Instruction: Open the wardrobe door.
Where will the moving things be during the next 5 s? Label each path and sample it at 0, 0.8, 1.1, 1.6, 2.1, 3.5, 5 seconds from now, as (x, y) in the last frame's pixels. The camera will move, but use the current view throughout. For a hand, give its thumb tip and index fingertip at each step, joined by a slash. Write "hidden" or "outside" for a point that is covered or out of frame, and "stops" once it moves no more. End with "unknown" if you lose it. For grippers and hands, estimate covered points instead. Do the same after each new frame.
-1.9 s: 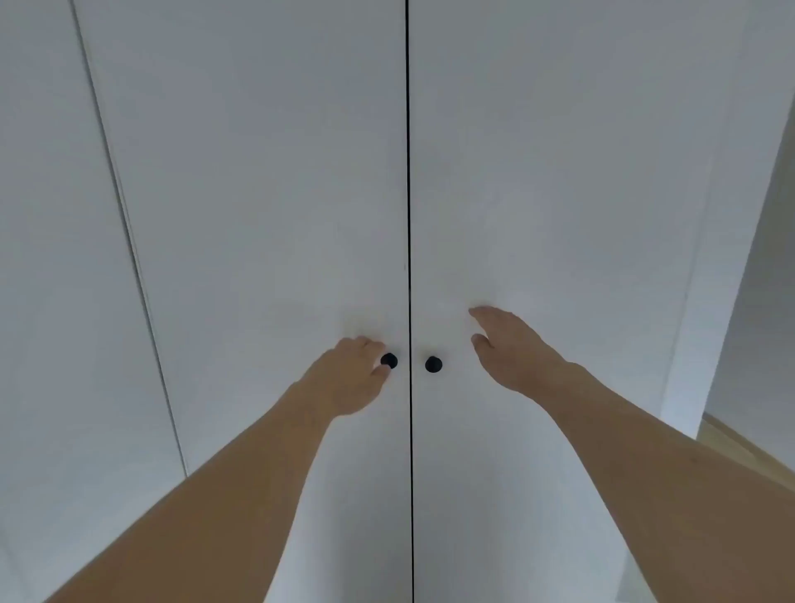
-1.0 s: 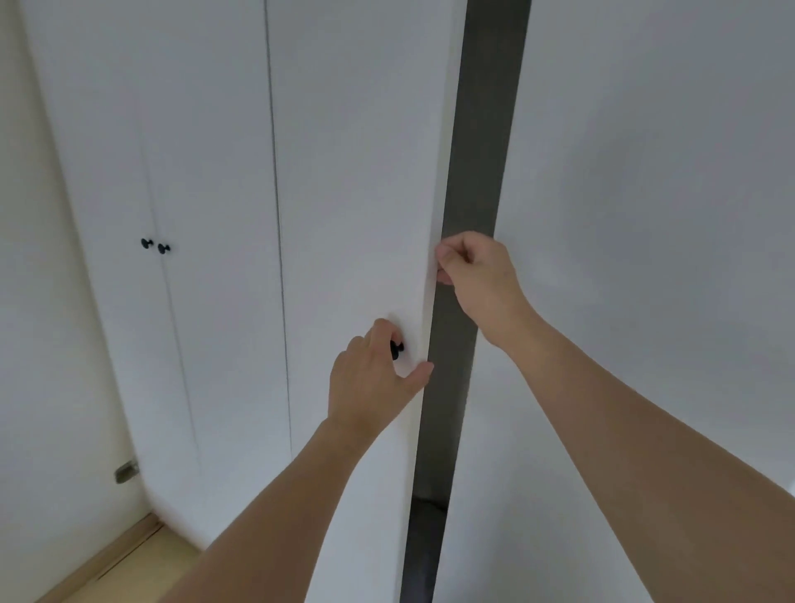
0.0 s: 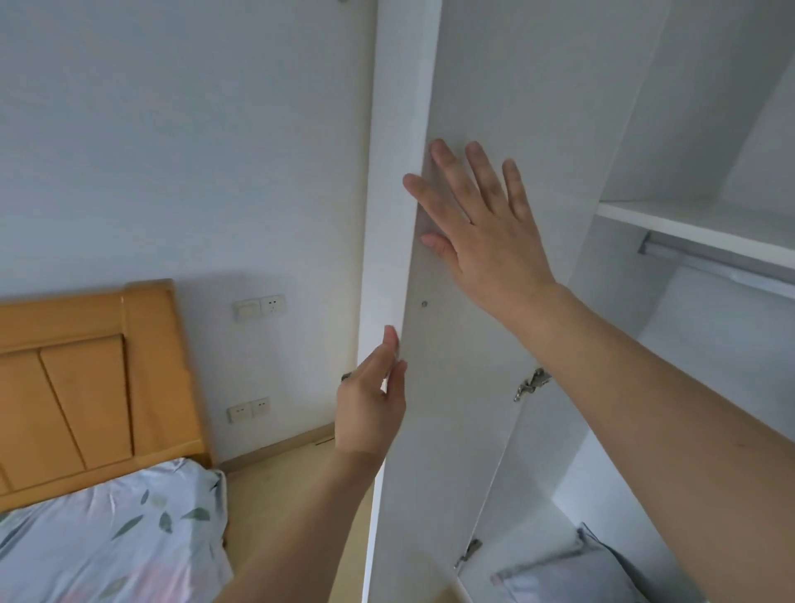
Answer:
white wardrobe door with black knob: (484, 311) (472, 296) stops
white wardrobe door with black knob: (776, 572) (776, 572) (776, 572) outside outside hidden outside
left hand: (397, 364)/(391, 326) (518, 370)/(498, 331) (714, 410)/(693, 363) outside outside unknown
right hand: (432, 229)/(420, 172) (627, 202)/(650, 131) outside outside outside unknown

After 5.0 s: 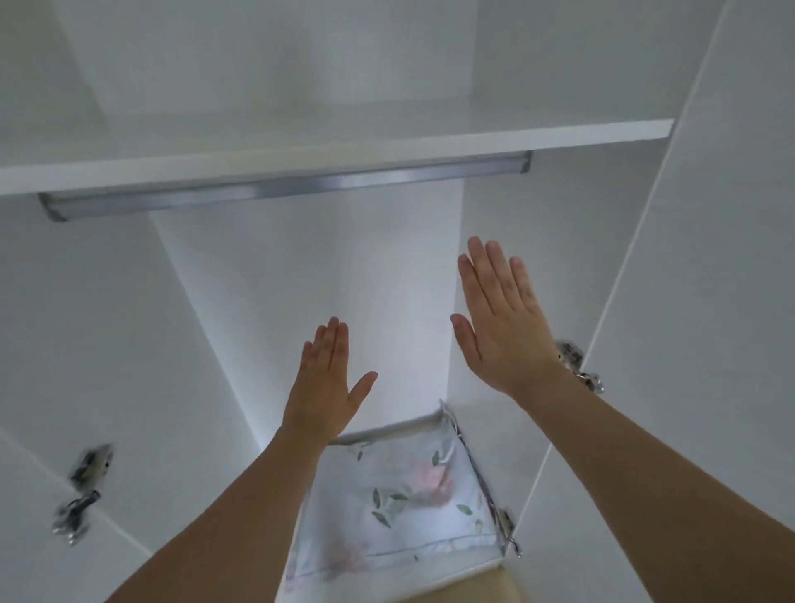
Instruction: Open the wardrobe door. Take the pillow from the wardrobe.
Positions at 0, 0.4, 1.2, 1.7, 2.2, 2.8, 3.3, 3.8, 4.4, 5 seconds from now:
white wardrobe door with black knob: (43, 547) (43, 547) (43, 547) (43, 547) (43, 547) (43, 547) (43, 547) (43, 547) (43, 547) outside
floral pillow: (391, 497) (391, 497) (391, 497) (392, 502) (395, 501) (381, 492) (355, 403) (236, 542) outside outside
left hand: (373, 369)/(339, 326) (356, 411)/(335, 380) (380, 544)/(369, 509) (387, 546)/(377, 502) (382, 532)/(376, 511) (351, 483)/(351, 477) (337, 400)/(339, 379) (277, 459)/(275, 459) outside outside
right hand: (459, 308)/(470, 253) (407, 379)/(411, 347) (415, 526)/(410, 497) (407, 537)/(413, 493) (418, 524)/(421, 509) (405, 470)/(404, 472) (379, 421)/(390, 371) (348, 451)/(341, 445) (266, 577)/(262, 555) outside/(232, 589)

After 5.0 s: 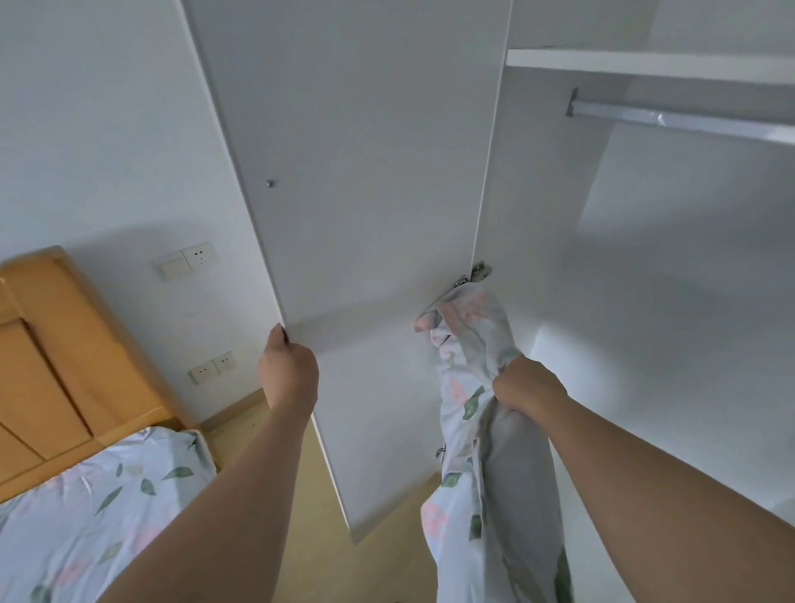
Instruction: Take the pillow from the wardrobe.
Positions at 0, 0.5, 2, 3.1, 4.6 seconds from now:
white wardrobe door with black knob: (366, 236) (397, 261) (572, 222) (562, 214) hidden
floral pillow: (491, 448) (515, 480) (735, 552) (735, 557) outside
left hand: (286, 356)/(299, 351) (347, 386)/(339, 417) (692, 388)/(634, 304) (713, 356)/(655, 291) unknown
right hand: (508, 383)/(511, 376) (524, 401)/(530, 389) outside (790, 512)/(790, 515) unknown

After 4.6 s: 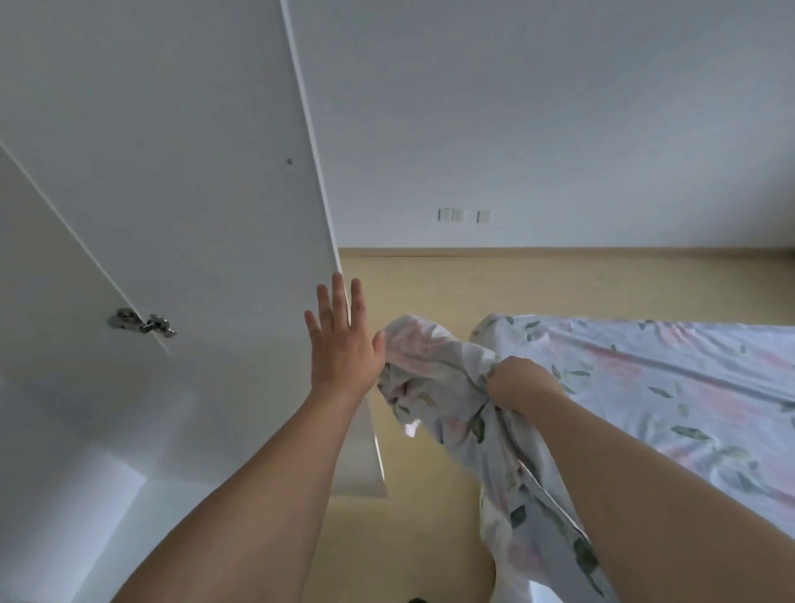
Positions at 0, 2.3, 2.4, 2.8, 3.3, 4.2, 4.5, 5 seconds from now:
white wardrobe door with black knob: (211, 211) outside outside outside outside outside outside hidden
floral pillow: (491, 435) hidden (208, 572) (201, 576) (179, 564) (126, 581) outside hidden
left hand: (381, 330)/(350, 282) outside outside outside outside outside outside unknown

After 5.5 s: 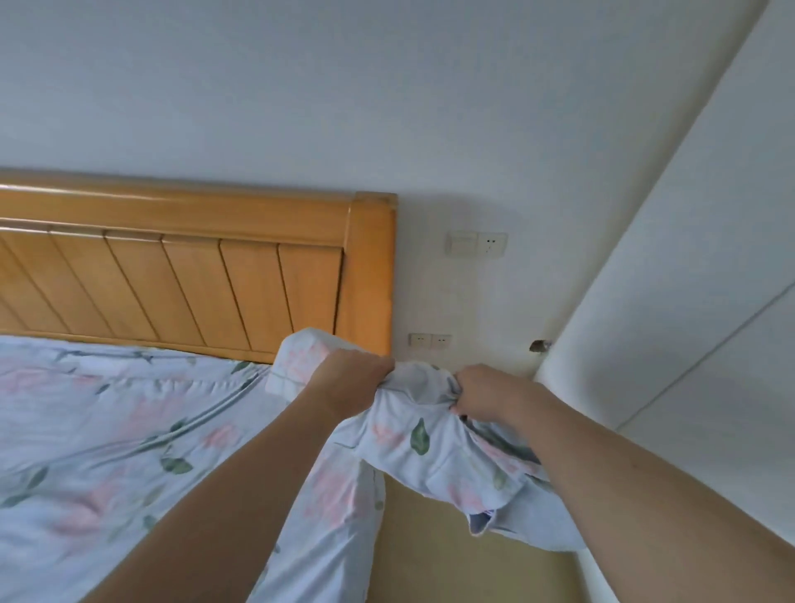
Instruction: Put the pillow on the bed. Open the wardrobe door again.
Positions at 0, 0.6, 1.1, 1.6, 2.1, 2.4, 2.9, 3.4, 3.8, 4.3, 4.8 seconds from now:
floral pillow: (422, 435) (272, 363) (200, 356) (233, 429) (248, 426) (235, 402) (235, 402) hidden hidden hidden hidden
white wardrobe door with black knob: (714, 268) (714, 268) (714, 268) (714, 268) (714, 268) (714, 268) (714, 268) (714, 268) (714, 268) outside outside
left hand: (367, 372)/(379, 374) (199, 377)/(208, 371) (123, 370)/(122, 348) (183, 451)/(161, 461) (237, 424)/(215, 423) (252, 388)/(228, 387) (377, 279)/(362, 252) (681, 166)/(682, 116) outside outside outside
right hand: (453, 406)/(455, 407) (281, 359)/(285, 356) (186, 352)/(185, 344) (254, 417)/(259, 392) (278, 409)/(286, 386) (294, 373)/(301, 352) (420, 282)/(429, 260) (756, 217)/(780, 185) outside outside outside

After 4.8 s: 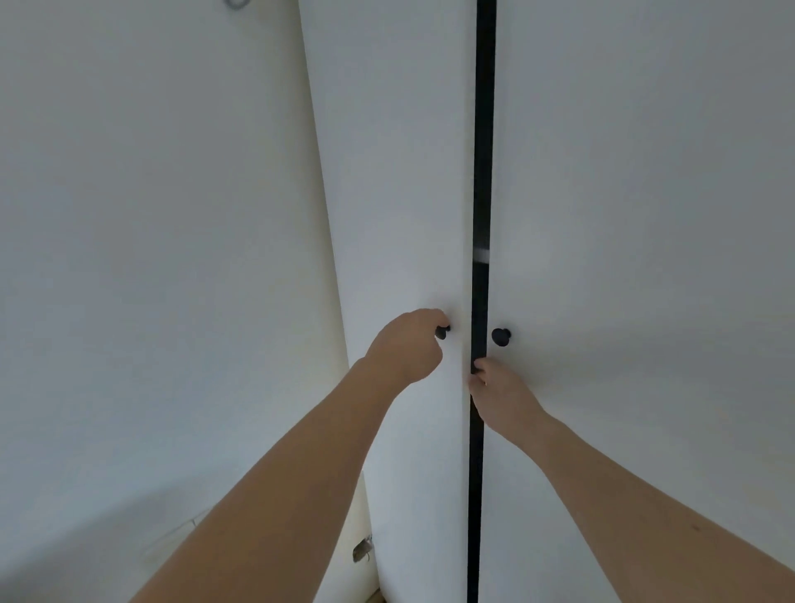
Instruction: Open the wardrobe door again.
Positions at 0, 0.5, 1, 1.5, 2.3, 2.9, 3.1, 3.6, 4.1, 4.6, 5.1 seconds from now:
white wardrobe door with black knob: (404, 292) (343, 307) (276, 321) (240, 323) (226, 321) (226, 299) (226, 299) (226, 299) (226, 299) (226, 299) hidden
white wardrobe door with black knob: (640, 298) (640, 298) (640, 298) (640, 298) (640, 298) (640, 298) (640, 298) (769, 380) (738, 397) (719, 518) outside
left hand: (419, 337)/(444, 324) (359, 333)/(330, 341) (241, 342)/(213, 292) (155, 333)/(136, 290) (124, 321)/(111, 283) (350, 315)/(349, 282) (425, 328)/(432, 303) (480, 343)/(493, 362) (461, 371)/(456, 377) (414, 491)/(408, 494) outside
right hand: (472, 377)/(467, 383) (362, 390)/(374, 408) (249, 399)/(269, 336) (220, 371)/(211, 321) (225, 336)/(215, 303) (434, 261)/(428, 215) (480, 244)/(478, 193) (490, 250)/(499, 233) (456, 267)/(472, 254) (411, 350)/(424, 326) unknown

